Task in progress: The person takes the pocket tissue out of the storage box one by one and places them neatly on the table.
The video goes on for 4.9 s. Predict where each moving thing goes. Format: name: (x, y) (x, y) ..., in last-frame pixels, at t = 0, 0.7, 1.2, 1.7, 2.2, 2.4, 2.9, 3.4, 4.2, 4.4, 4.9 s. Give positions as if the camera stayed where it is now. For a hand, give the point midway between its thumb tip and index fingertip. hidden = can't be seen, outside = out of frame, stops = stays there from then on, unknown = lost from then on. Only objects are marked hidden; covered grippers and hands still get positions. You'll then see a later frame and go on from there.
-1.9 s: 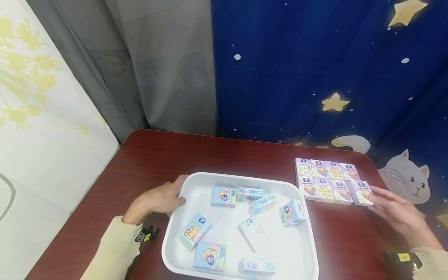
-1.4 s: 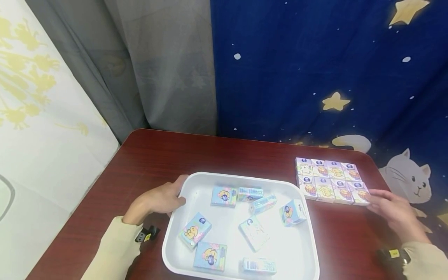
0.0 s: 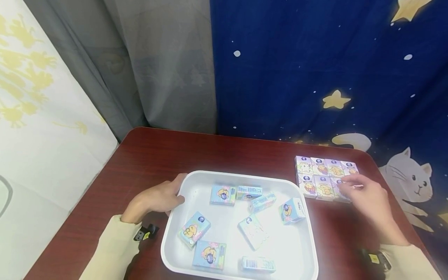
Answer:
blue pocket tissue pack: (292, 211) (292, 211) (288, 212) (286, 215) (295, 202) (301, 202) (312, 201) (327, 205) (315, 213) stops
right hand: (341, 182) (280, 202) (282, 211) (278, 207) (288, 198) (294, 192) (312, 191) (324, 195) (313, 208) stops

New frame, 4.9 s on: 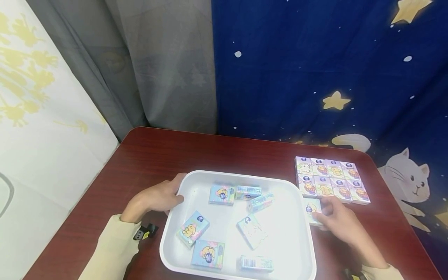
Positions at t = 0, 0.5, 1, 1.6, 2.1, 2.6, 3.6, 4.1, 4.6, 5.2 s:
blue pocket tissue pack with yellow bear: (260, 202) (260, 202) (260, 202) (260, 202) (260, 202) (260, 202) (259, 204) (263, 206) (272, 205) (296, 206)
right hand: (315, 207) (314, 207) (314, 206) (314, 194) (286, 191) (261, 199) (252, 201) (255, 200) (265, 197) (292, 199)

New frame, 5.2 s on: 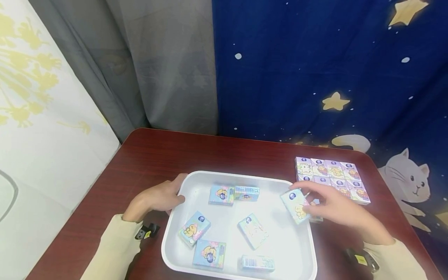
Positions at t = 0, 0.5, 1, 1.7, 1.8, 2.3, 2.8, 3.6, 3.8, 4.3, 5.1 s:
blue pocket tissue pack with yellow bear: (297, 206) (324, 211) (335, 211) (334, 212) (334, 212) (331, 211) stops
right hand: (292, 199) (321, 202) (333, 206) (333, 208) (334, 208) (335, 210) (334, 208) (296, 202) (285, 210) (261, 245) outside

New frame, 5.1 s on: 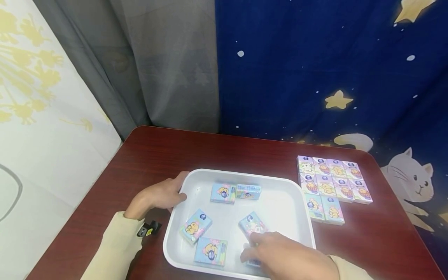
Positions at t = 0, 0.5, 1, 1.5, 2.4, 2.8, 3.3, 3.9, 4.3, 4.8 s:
blue pocket tissue pack with round logo: (257, 261) (261, 256) (278, 234) (302, 210) (354, 212) (360, 215) (357, 215) (353, 213) stops
right hand: outside (249, 258) (270, 225) (300, 201) (353, 204) (360, 208) (359, 209) (356, 208) (355, 210) (351, 199)

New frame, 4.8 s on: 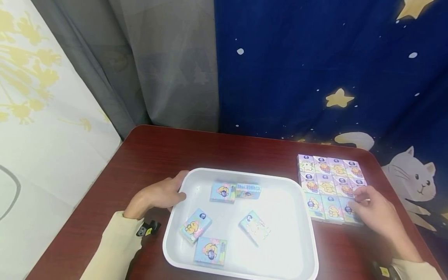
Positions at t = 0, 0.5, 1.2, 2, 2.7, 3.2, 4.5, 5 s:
blue pocket tissue pack with white cartoon: (255, 228) (255, 228) (255, 228) (253, 228) (247, 231) (255, 229) (305, 215) (337, 216)
right hand: (351, 199) (318, 193) (261, 215) (249, 223) (242, 228) (250, 224) (301, 206) (335, 206)

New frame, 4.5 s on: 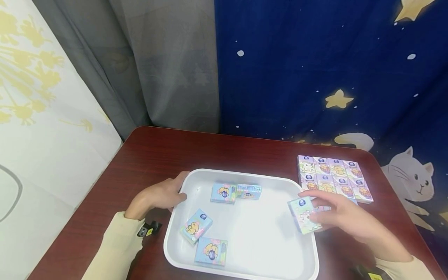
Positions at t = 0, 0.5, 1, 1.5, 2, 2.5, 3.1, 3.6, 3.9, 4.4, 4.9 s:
blue pocket tissue pack with white cartoon: (306, 215) (337, 216) (374, 221) (378, 221) (372, 217) (371, 214) stops
right hand: (302, 206) (335, 207) (372, 210) (377, 216) (377, 215) (376, 212) (354, 189) (311, 182) (288, 181) (257, 186) (249, 189)

